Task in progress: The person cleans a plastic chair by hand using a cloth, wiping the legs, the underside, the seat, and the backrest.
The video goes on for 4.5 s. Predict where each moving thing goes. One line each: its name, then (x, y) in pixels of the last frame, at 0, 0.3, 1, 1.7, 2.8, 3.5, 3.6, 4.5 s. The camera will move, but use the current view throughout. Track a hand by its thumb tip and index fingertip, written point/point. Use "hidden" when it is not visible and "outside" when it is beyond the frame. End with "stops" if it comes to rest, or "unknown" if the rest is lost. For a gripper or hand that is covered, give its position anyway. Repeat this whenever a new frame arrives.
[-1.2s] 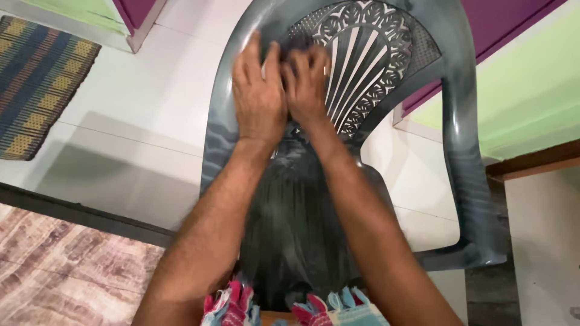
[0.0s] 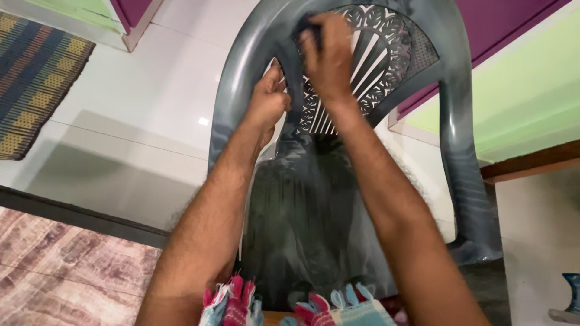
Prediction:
dark cleaning cloth: (310, 30) (308, 30) (300, 71) (302, 89) (309, 38) (308, 32) (327, 34) (306, 38)
left hand: (289, 102)/(288, 53) (289, 105)/(289, 54) (285, 102)/(286, 53) (278, 75)/(295, 70) (274, 71)/(280, 64) stops
right hand: (316, 28)/(324, 21) (315, 29)/(323, 22) (294, 78)/(302, 63) (285, 104)/(283, 91) (304, 43)/(315, 34) (309, 39)/(319, 25) (335, 35)/(346, 24) (313, 52)/(316, 42)

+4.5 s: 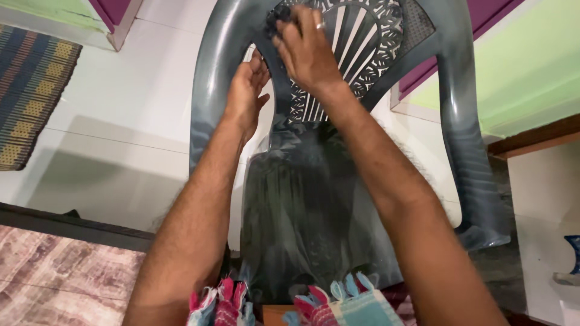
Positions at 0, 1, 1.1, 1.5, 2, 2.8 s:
dark cleaning cloth: (282, 20) (293, 17) (285, 23) (344, 13) (330, 16) (333, 22)
right hand: (291, 35)/(293, 24) (307, 18)/(312, 3) (295, 28)/(298, 12) (341, 13)/outside (319, 21)/(336, 6) (328, 24)/(331, 12)

